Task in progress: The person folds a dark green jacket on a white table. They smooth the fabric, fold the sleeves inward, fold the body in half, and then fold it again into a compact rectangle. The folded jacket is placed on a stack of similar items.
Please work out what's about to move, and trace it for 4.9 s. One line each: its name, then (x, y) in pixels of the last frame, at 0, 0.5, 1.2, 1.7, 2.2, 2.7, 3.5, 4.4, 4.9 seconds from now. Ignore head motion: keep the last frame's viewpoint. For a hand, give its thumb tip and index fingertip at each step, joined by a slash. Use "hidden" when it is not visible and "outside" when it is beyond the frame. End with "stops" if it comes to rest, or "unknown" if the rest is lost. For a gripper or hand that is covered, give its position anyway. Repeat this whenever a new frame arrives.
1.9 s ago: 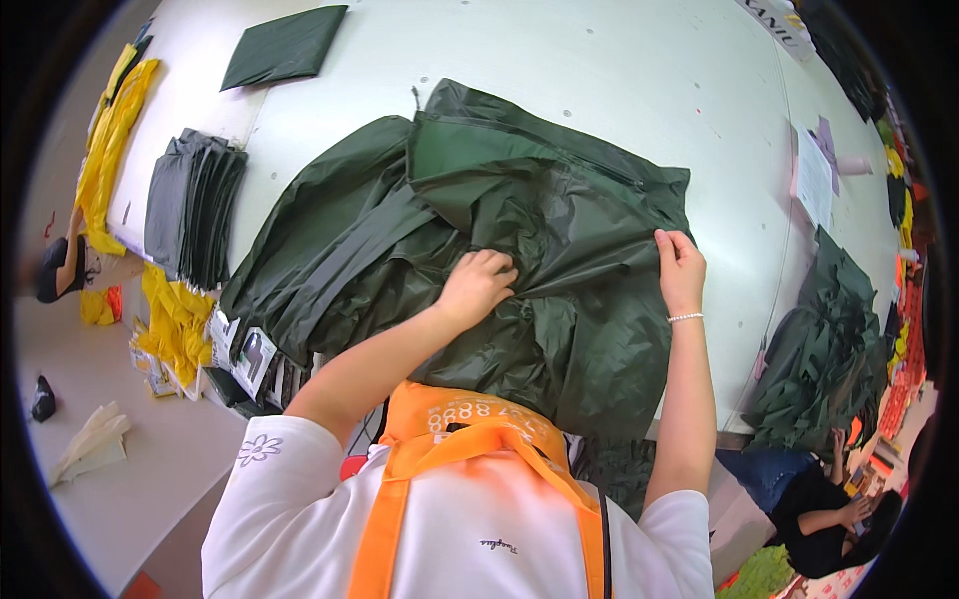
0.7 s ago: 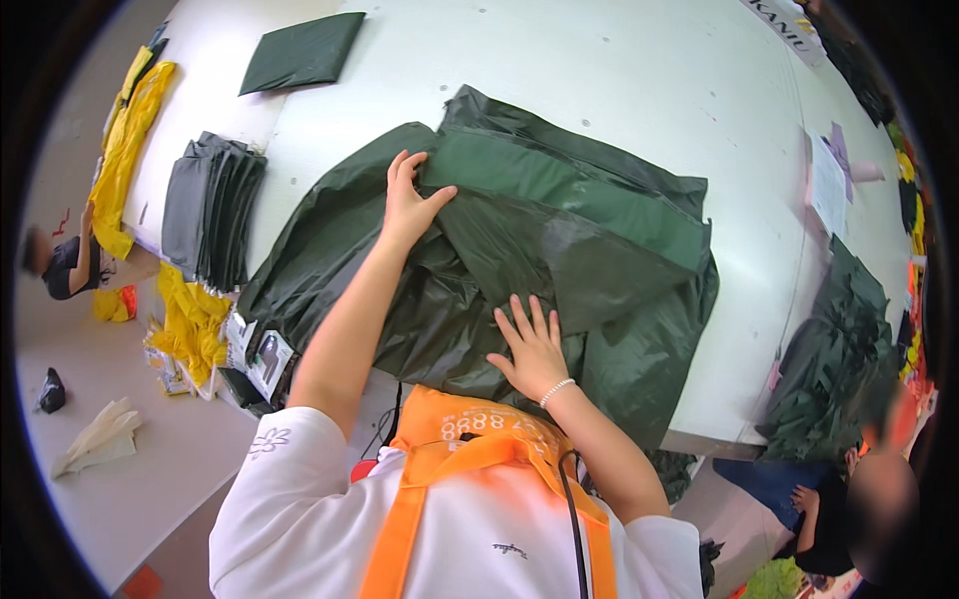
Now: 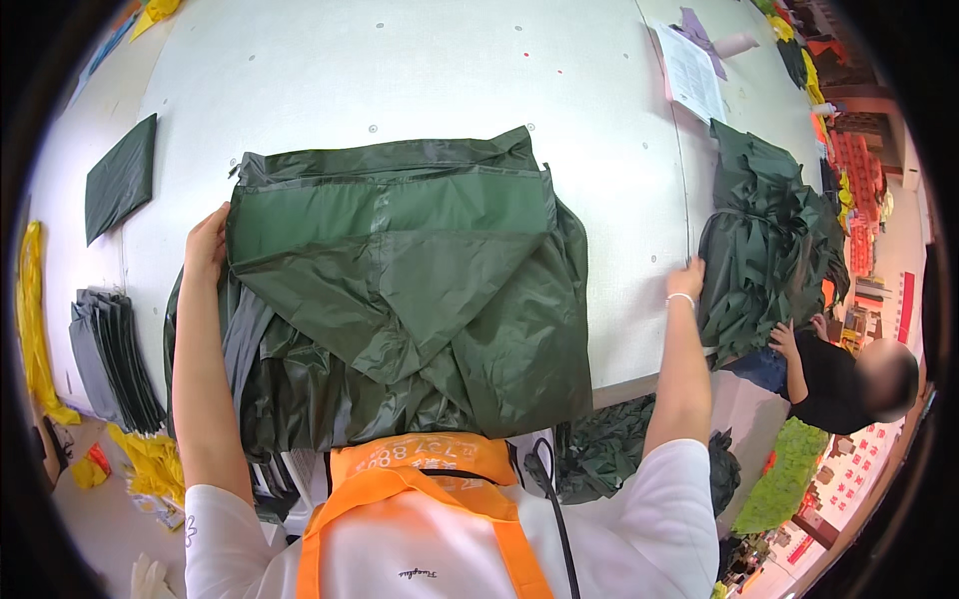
dark green jacket: (397, 292) (340, 313) (290, 333) (284, 328) (279, 327) (279, 329) (285, 324) (358, 304) (348, 312)
small pink thread snips: hidden (663, 223) (261, 211) (256, 226) (250, 240) (266, 241) (244, 234) (607, 282) (607, 282)
left hand: (226, 204)/(233, 205) (238, 211)/(243, 200) (273, 233)/(271, 200) (268, 230)/(265, 227) (269, 233)/(260, 231) (281, 249)/(272, 247) (253, 227)/(250, 235) (269, 280)/(263, 286) (298, 263)/(272, 237)
right hand: (686, 269)/(694, 255) (654, 225)/(658, 219) (280, 214)/(282, 217) (323, 181)/(334, 187) (291, 221)/(305, 222) (307, 226)/(324, 223) (278, 227)/(290, 209) (525, 261)/(532, 257) (444, 251)/(446, 215)

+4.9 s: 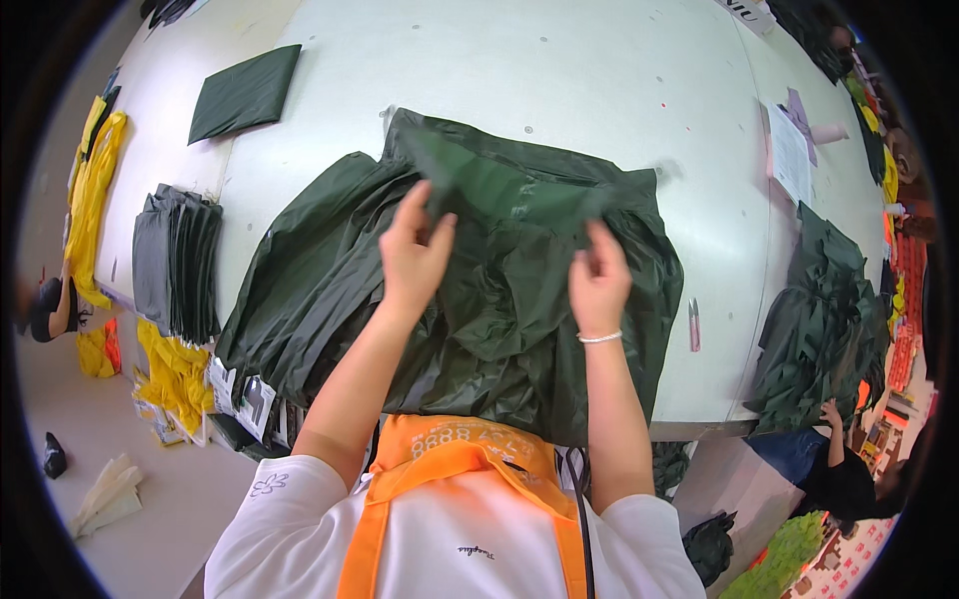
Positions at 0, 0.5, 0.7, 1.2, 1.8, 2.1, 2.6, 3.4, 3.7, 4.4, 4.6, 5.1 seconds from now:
left hand: (446, 222)/(430, 189) (520, 274)/(517, 270) (514, 272)/(514, 273) (492, 303)/(503, 282) (503, 281)/(515, 254) (505, 274)/(515, 252) (507, 267)/(511, 252) (505, 198)/(503, 184) (506, 184)/(507, 171) (494, 152)/(507, 145) (505, 156)/(514, 145) (575, 197)/(581, 169)
right hand: (579, 255)/(590, 224) (528, 358)/(523, 302) (518, 339)/(513, 309) (534, 276)/(548, 265) (516, 251)/(527, 242) (566, 173)/(583, 161) (530, 221)/(534, 209) (530, 203)/(531, 201) (528, 201)/(531, 186) (541, 170)/(543, 168) (548, 158)/(552, 149) (614, 191)/(615, 178)

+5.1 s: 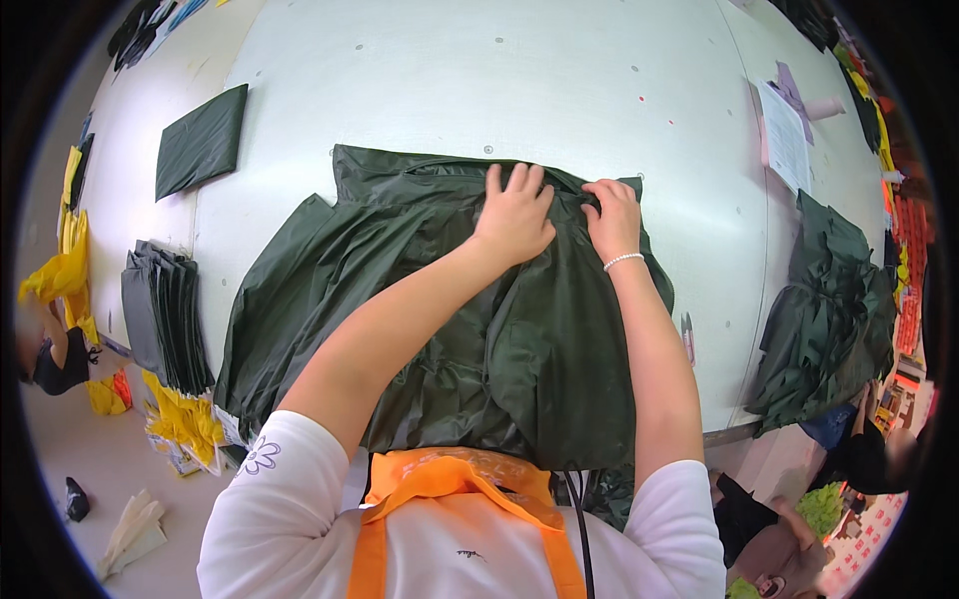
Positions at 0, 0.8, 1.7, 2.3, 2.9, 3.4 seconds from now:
dark green jacket: (457, 307) (462, 308) (462, 313) (440, 351) (398, 404) (391, 406)
small pink thread snips: (688, 338) (688, 338) (688, 338) (692, 285) (324, 278) (303, 291)
left hand: (545, 218)/(549, 186) (560, 190)/(549, 191) (365, 175)/(352, 171) (339, 265)/(333, 263) (360, 339)/(349, 314) (330, 292)/(339, 274)
right hand: (590, 203)/(589, 190) (575, 195)/(580, 194) (651, 221)/(659, 208) (686, 297)/(691, 292) (362, 266)/(366, 272) (325, 272)/(327, 260)

